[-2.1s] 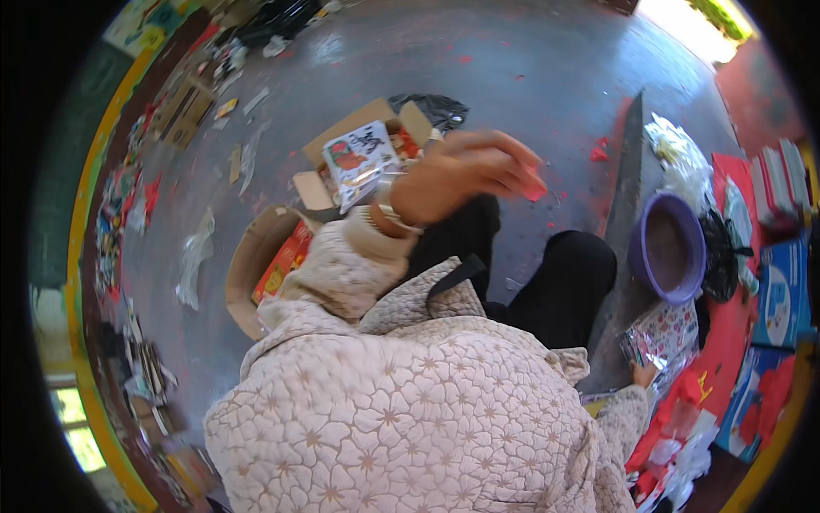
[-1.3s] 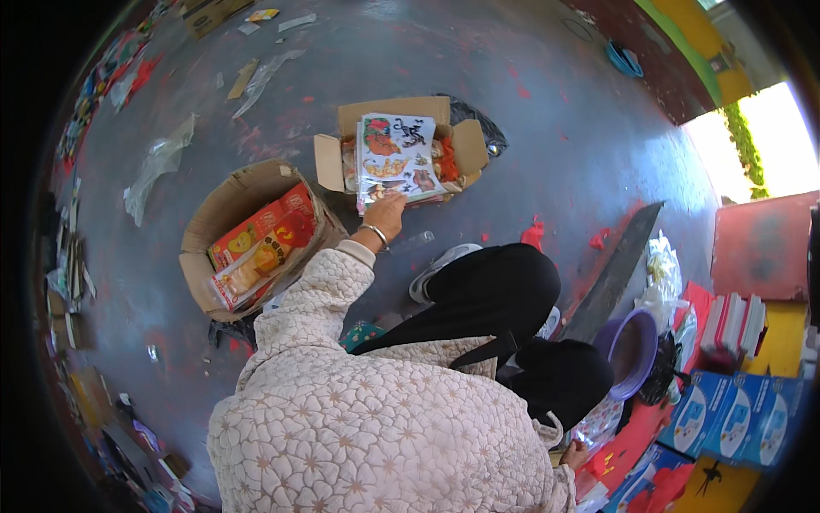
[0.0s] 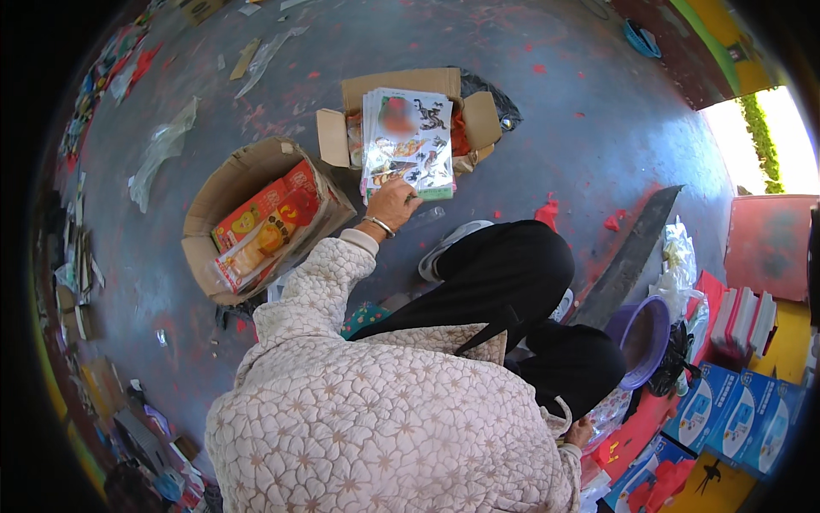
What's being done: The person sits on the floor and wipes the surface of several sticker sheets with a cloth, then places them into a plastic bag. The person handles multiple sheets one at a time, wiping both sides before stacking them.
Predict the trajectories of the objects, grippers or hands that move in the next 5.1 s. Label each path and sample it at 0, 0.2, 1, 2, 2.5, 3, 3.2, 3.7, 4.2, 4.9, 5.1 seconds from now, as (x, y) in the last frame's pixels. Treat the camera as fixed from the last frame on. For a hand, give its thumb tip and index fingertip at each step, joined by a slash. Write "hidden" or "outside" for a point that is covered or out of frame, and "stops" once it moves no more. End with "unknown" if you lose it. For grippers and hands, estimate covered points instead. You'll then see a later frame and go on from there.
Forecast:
animal sticker sheet with green header: (411, 144) (414, 142) (411, 137) (401, 55) (728, 141) (659, 444) (633, 457) (592, 464) (603, 472) (597, 462) (580, 455)
left hand: (415, 200)/(412, 195) (387, 185)/(380, 179) (363, 167)/(361, 173) (359, 40)/(367, 39) (691, 70)/(694, 74) (658, 353)/(667, 348) (636, 384)/(648, 376) (595, 432)/(596, 429) (603, 429)/(602, 428) (624, 414)/(616, 425) (607, 420)/(607, 422)
right hand: (577, 414)/(575, 413) (574, 413)/(575, 413) (580, 410)/(578, 408) (625, 410)/(622, 407) (667, 322)/(618, 284) (654, 464)/(666, 444) (623, 461)/(633, 452) (570, 465)/(577, 461) (577, 481)/(582, 482) (567, 467)/(574, 467) (560, 469)/(568, 469)

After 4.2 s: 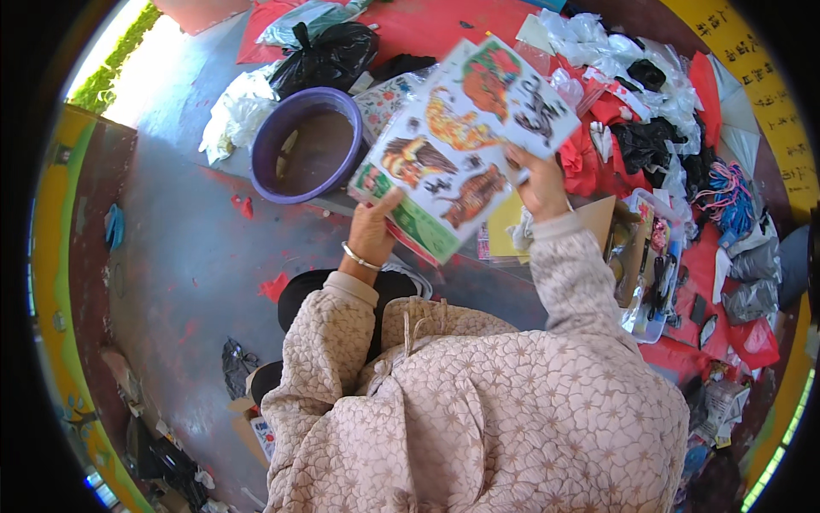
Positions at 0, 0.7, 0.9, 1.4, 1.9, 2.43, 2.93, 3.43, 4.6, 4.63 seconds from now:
animal sticker sheet with green header: (464, 145) (449, 169) (466, 167) (518, 165) (517, 157) (536, 154) stops
flower sticker sheet with pink header: hidden (376, 164) (395, 170) (407, 181) (367, 154) (374, 150) (305, 159) (164, 303) (181, 326) (182, 324)
crumpled off-white cloth: (521, 232) (521, 232) (521, 232) (521, 232) (521, 232) (522, 232) (505, 348) (230, 252) (176, 317) (179, 326)
left hand: (395, 192)/(399, 182) (350, 191)/(380, 173) (375, 206)/(386, 185) (365, 212)/(371, 198) (318, 210)/(312, 192) (326, 213)/(333, 194) (270, 238)/(268, 213) (178, 392)/(170, 352) (214, 382)/(196, 371) (214, 382)/(197, 371)
right hand: (510, 151)/(512, 132) (498, 164)/(499, 145) (504, 171)/(504, 151) (556, 152)/(549, 146) (533, 158)/(534, 154) (506, 235)/(523, 208) (534, 194)/(525, 171) (262, 162)/(248, 148) (201, 234)/(203, 253) (200, 246)/(206, 268)

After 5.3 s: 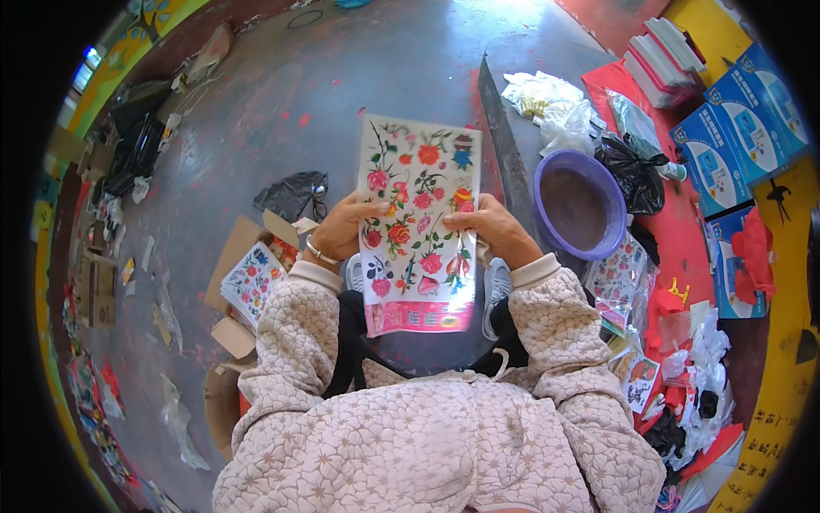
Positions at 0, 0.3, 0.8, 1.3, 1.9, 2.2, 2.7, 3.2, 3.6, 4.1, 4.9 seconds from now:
flower sticker sheet with pink header: (420, 224) (402, 223) (397, 237) (424, 265) (396, 232) (408, 217) (435, 173) (378, 200) (388, 236) (386, 217) (462, 104)
crumpled off-white cloth: (509, 169) (518, 166) (536, 148) (461, 137) (500, 159) (486, 179) (459, 217) (428, 261) (428, 156) (457, 148) (605, 410)
left hand: (388, 205)/(402, 190) (364, 213)/(380, 198) (346, 217)/(364, 216) (390, 253)/(408, 228) (352, 217)/(372, 193) (355, 186)/(382, 178) (371, 175)/(367, 163) (353, 194)/(367, 176) (365, 253)/(377, 242) (369, 223)/(375, 207) (414, 86)/(435, 87)
right hand: (447, 220)/(440, 214) (524, 145)/(518, 145) (544, 133)/(556, 121) (465, 134)/(464, 126) (502, 142)/(506, 140) (477, 151)/(447, 171) (462, 168)/(456, 147) (415, 229)/(406, 214) (429, 155)/(425, 148) (409, 165)/(408, 157) (624, 398)/(623, 396)

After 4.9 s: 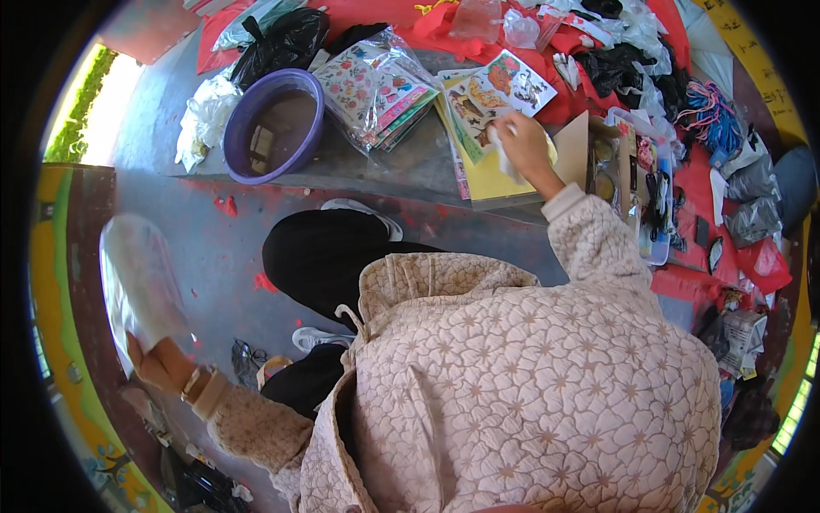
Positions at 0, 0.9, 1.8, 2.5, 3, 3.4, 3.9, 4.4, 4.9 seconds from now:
flower sticker sheet with pink header: (143, 289) (323, 156) (386, 101) (464, 142) (437, 126) (406, 131) (379, 93) (374, 83) (364, 81)
crumpled off-white cloth: (507, 153) (513, 172) stops
left hand: (130, 335)/(134, 309) (263, 181)/(286, 157) (243, 178)/(288, 155) (367, 173)/(374, 173) (359, 172)/(370, 172) (355, 175)/(368, 177) (356, 176)/(368, 178) (376, 176)/(387, 183) (382, 182)/(392, 187)
right hand: (499, 124)/(497, 123) (386, 199)/(366, 143) (475, 109)/(463, 104) (523, 166)/(515, 167) (482, 154)/(479, 149) (441, 157)/(438, 157) (399, 115)/(393, 121) (399, 111)/(396, 111) (390, 107)/(389, 104)

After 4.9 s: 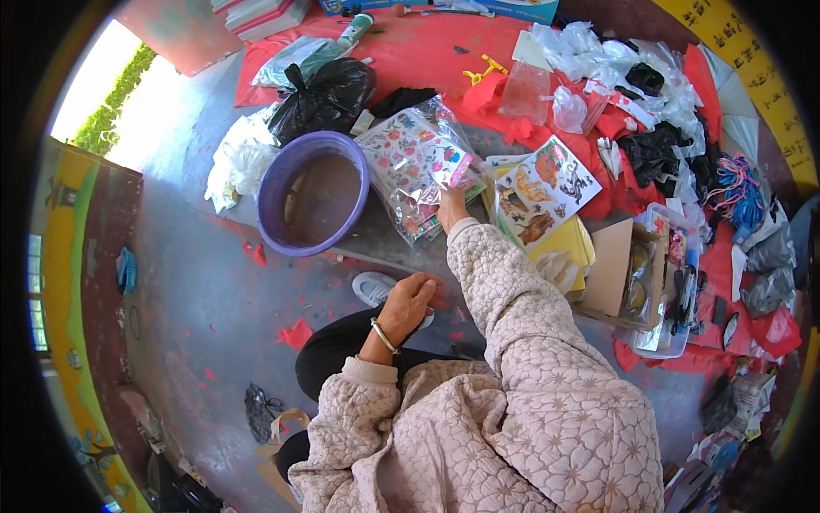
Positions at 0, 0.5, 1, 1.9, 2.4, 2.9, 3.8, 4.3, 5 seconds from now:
animal sticker sheet with green header: (543, 192) (543, 192) (541, 196) (579, 165) (440, 261) (254, 337) (226, 414) (220, 458) (218, 455)
crumpled off-white cloth: (556, 271) (556, 271) (556, 271) (556, 271) (547, 270) (539, 269) (223, 446) (204, 383) (220, 457)
left hand: (433, 282)/(441, 285) (439, 289)/(445, 288) (422, 286)/(430, 285) (407, 262)/(417, 257) (380, 290)/(398, 253) (233, 355)/(231, 332) (216, 398)/(219, 377) (226, 443)/(221, 425) (228, 451)/(222, 429)
right hand: (439, 180)/(438, 176) (442, 189)/(442, 202) (548, 197)/(541, 208) (607, 139)/(606, 129) (462, 165)/(444, 158) (538, 280)/(535, 258) (232, 382)/(216, 383) (220, 354)/(216, 347) (246, 430)/(225, 435)

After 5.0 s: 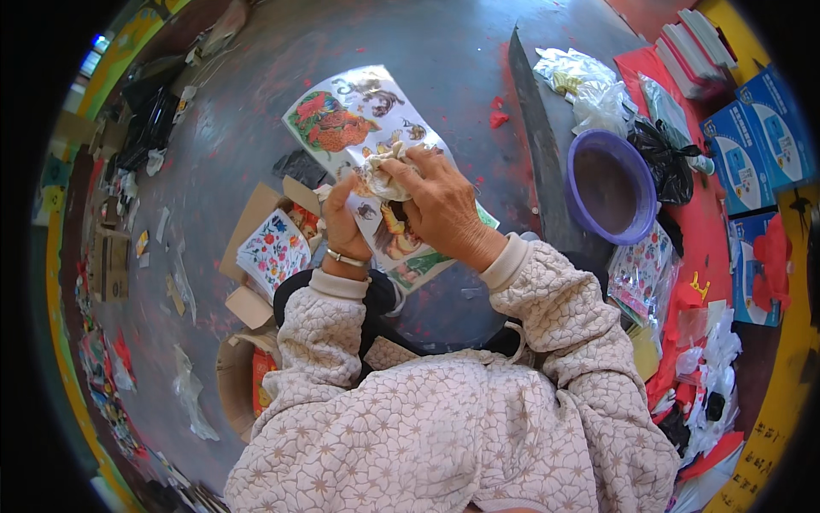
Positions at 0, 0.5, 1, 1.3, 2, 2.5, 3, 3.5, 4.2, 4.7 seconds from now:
animal sticker sheet with green header: (378, 167) (377, 162) (351, 143) (367, 152) (367, 145) (373, 157) (383, 148) (379, 158) (394, 160) (407, 160)
crumpled off-white cloth: (387, 173) (501, 133) (407, 198) (517, 137) (490, 158) (470, 172) (493, 154) (519, 119) (522, 105) (502, 143)
left hand: (354, 169)/(384, 152) (329, 168)/(353, 152) (303, 158)/(336, 138) (303, 158)/(335, 138) (299, 165)/(327, 143) (317, 157)/(356, 139) (299, 168)/(350, 139) (362, 192)/(364, 187) (363, 175)/(388, 160) (387, 216)/(391, 195)
right hand: (410, 193)/(394, 164) (498, 120)/(489, 114) (427, 197)/(415, 186) (527, 114)/(516, 112) (496, 128)/(487, 136) (459, 158)/(451, 154) (483, 144)/(480, 130) (531, 103)/(528, 96) (521, 103)/(520, 100) (506, 129)/(498, 137)

